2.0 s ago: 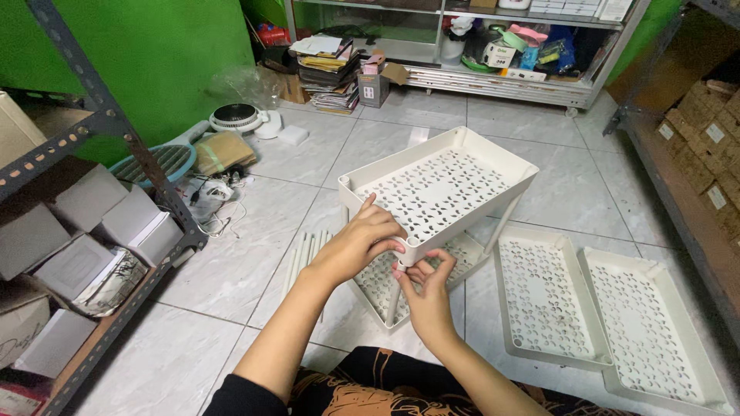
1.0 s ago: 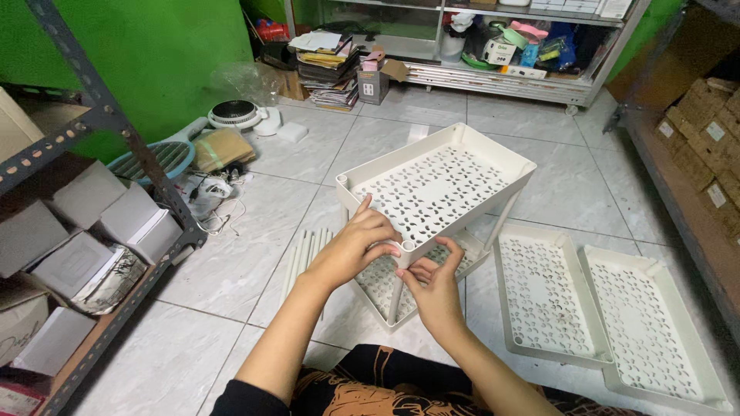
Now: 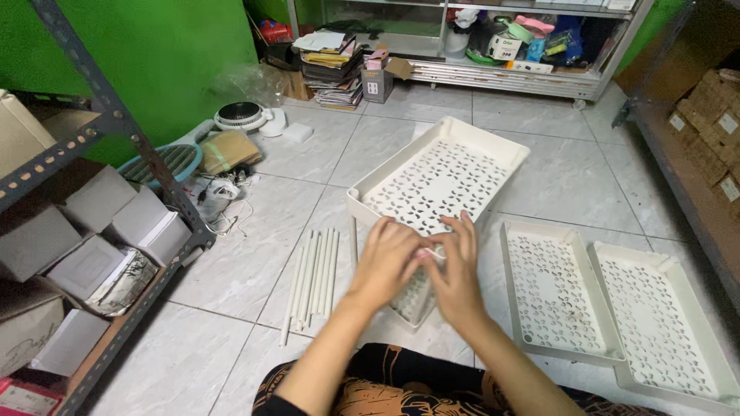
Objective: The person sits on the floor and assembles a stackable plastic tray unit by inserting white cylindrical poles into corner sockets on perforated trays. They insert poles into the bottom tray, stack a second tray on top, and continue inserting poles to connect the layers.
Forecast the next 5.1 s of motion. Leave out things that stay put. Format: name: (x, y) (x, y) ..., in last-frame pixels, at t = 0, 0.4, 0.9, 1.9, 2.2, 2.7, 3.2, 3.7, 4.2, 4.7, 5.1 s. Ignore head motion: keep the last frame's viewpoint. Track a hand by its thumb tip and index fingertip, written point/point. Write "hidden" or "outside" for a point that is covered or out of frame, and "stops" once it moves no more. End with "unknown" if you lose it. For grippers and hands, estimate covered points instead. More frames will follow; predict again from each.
left hand: (426, 258)/(427, 246) (396, 226)/(397, 218) (428, 244)/(431, 233) (435, 239)/(439, 228) (436, 242)/(438, 230) (428, 247)/(433, 234) (422, 247)/(424, 236) (429, 253)/(432, 241) (407, 249)/(403, 239) (446, 255)/(439, 250) (446, 249)/(438, 249)
right hand: (422, 250)/(426, 242) (492, 239)/(488, 248) (442, 242)/(446, 236) (424, 264)/(446, 260) (428, 266)/(446, 262) (424, 265)/(454, 253) (431, 238)/(427, 232) (434, 247)/(433, 241) (491, 222)/(486, 223) (456, 229)/(461, 241) (449, 217)/(450, 227)

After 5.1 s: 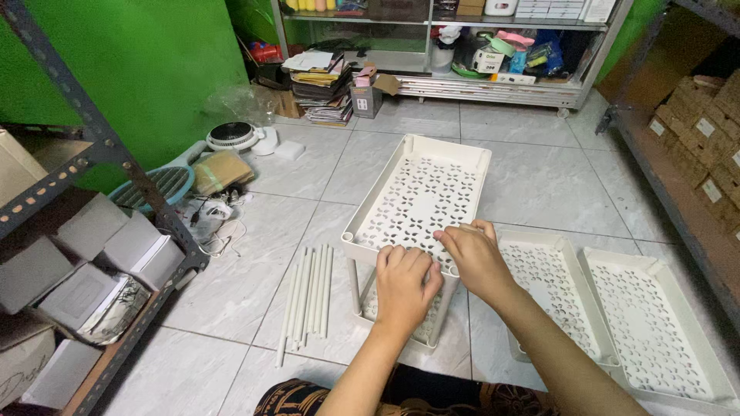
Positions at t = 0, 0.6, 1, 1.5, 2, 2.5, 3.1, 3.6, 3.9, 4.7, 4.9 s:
white perforated tray rack: (421, 208) (421, 208) (421, 214) (439, 215) (424, 214) (424, 213) (429, 215) (430, 212) (430, 213) (421, 214) (421, 214)
left hand: (437, 267)/(430, 268) (434, 268)/(428, 271) (392, 257)/(386, 262) (390, 259)/(410, 238) (428, 253)/(438, 240) (430, 239)/(417, 241) (437, 245)/(435, 253) (438, 247)/(436, 259) (426, 248)/(428, 253) (435, 241)/(419, 272) (436, 245)/(421, 267)
right hand: (440, 235)/(441, 244) (440, 240)/(442, 251) (445, 250)/(454, 240) (442, 243)/(449, 231) (454, 254)/(454, 246) (468, 258)/(465, 261) (441, 244)/(447, 246) (442, 247)/(445, 248) (458, 248)/(458, 250) (439, 254)/(442, 256) (441, 225)/(441, 225)

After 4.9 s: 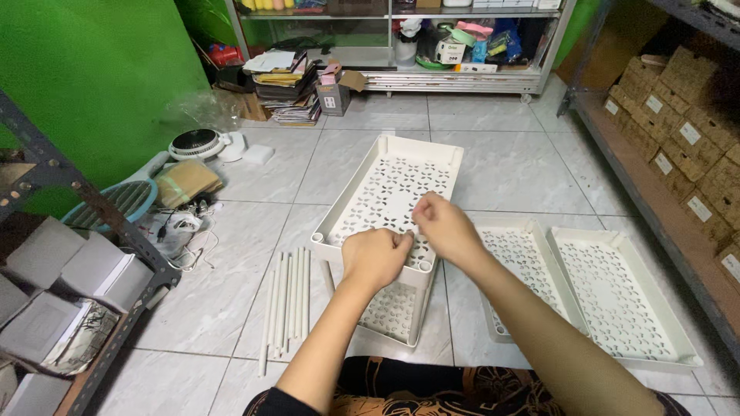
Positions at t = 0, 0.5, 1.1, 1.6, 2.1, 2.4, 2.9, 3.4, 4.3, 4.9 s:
white perforated tray rack: (397, 205) (398, 203) (398, 206) (397, 203) (410, 189) (414, 188) (419, 188) (419, 188) (419, 188) (404, 187)
white plastic pole: (306, 294) (306, 294) (306, 294) (306, 294) (306, 294) (306, 294) (306, 294) (316, 291) (333, 177) (474, 145)
left hand: (410, 235)/(398, 257) (408, 235)/(398, 259) (408, 238)/(397, 260) (379, 272)/(368, 252) (404, 246)/(395, 229) (365, 248)/(362, 230) (282, 313)/(284, 298) (299, 322)/(292, 298) (328, 238)/(343, 223) (423, 215)/(415, 232)
right hand: (413, 214)/(414, 214) (412, 223)/(413, 223) (411, 229)/(411, 231) (411, 284)/(418, 267) (435, 250)/(441, 238) (414, 247)/(419, 232) (314, 312)/(315, 305) (315, 310)/(324, 297) (345, 230)/(342, 204) (462, 196)/(452, 170)

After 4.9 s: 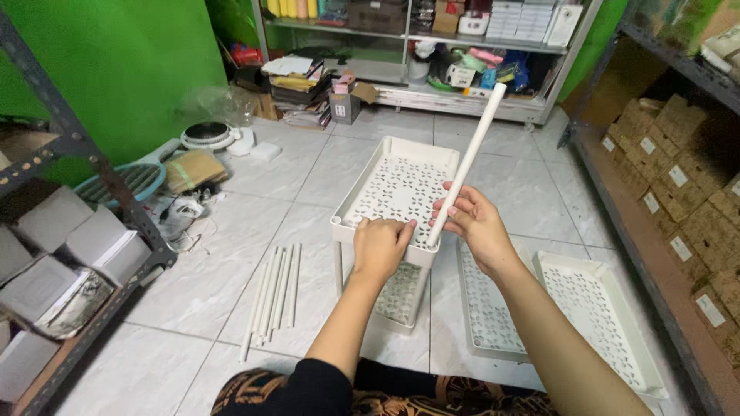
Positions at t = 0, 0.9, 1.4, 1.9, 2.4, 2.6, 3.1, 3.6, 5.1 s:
white plastic pole: (466, 165) (446, 181) (446, 184) (448, 183) (450, 187) (452, 186) (449, 188) (454, 186) (508, 170)
left hand: (413, 225)/(405, 240) (408, 226)/(399, 242) (409, 230)/(401, 246) (409, 227)/(402, 243) (411, 228)/(403, 245) (412, 228)/(404, 243) (410, 230)/(403, 244) (413, 228)/(405, 245) (277, 303)/(275, 283)
right hand: (451, 210)/(444, 186) (438, 211)/(437, 195) (450, 169)/(437, 182) (463, 161)/(443, 184) (463, 169)/(443, 197) (473, 158)/(453, 198) (434, 188)/(429, 198) (436, 196)/(451, 211) (299, 294)/(305, 284)

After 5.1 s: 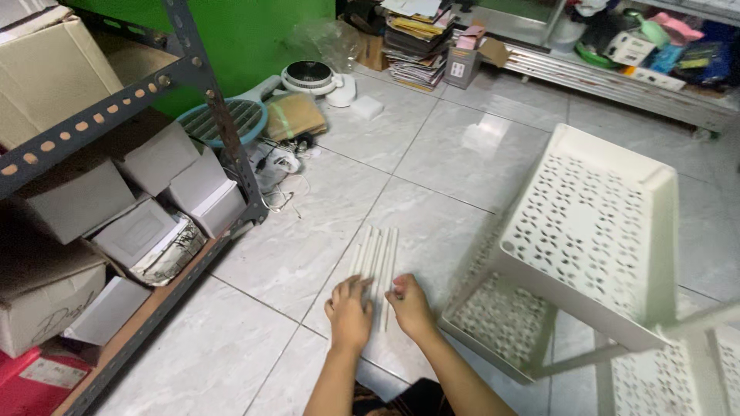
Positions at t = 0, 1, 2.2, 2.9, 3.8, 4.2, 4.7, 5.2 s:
white plastic pole: (388, 278) (412, 226) (677, 205) (670, 234) (701, 247) (733, 261) (734, 262) (721, 257)
left hand: (369, 306)/(370, 281) (406, 282)/(405, 261) (575, 334)/(566, 297) (588, 351)/(574, 298) (588, 336)/(558, 289) (584, 335)/(554, 293) (591, 342)/(567, 281) (588, 337)/(574, 271)
right hand: (388, 295)/(396, 284) (413, 272)/(421, 238) (614, 263)/(633, 217) (606, 296)/(623, 258) (719, 172)/(679, 240) (714, 206)/(667, 215) outside/(701, 246) (734, 220)/(652, 246)

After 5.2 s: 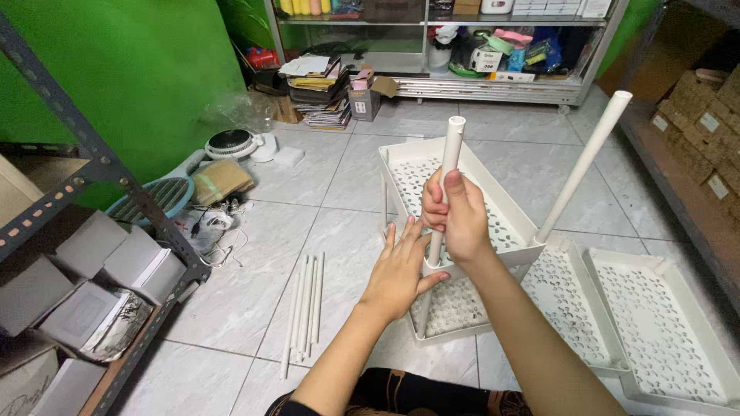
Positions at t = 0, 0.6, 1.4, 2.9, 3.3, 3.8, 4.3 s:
white perforated tray rack: (449, 202) (448, 199) (448, 201) (422, 209) (412, 208) (410, 214) (421, 211)
white plastic pole: (445, 192) (447, 190) (448, 190) (555, 175) (541, 161) stops
left hand: (448, 277)/(431, 233) (448, 275)/(429, 231) (449, 276)/(430, 227) (471, 254)/(485, 242) (423, 243)/(428, 227) (349, 242)/(362, 228) (401, 261)/(409, 249)
right hand: (458, 168)/(437, 198) (462, 164)/(437, 197) (466, 177)/(443, 208) (515, 219)/(520, 192) (472, 242)/(477, 213) (435, 243)/(429, 234) (466, 231)/(460, 222)

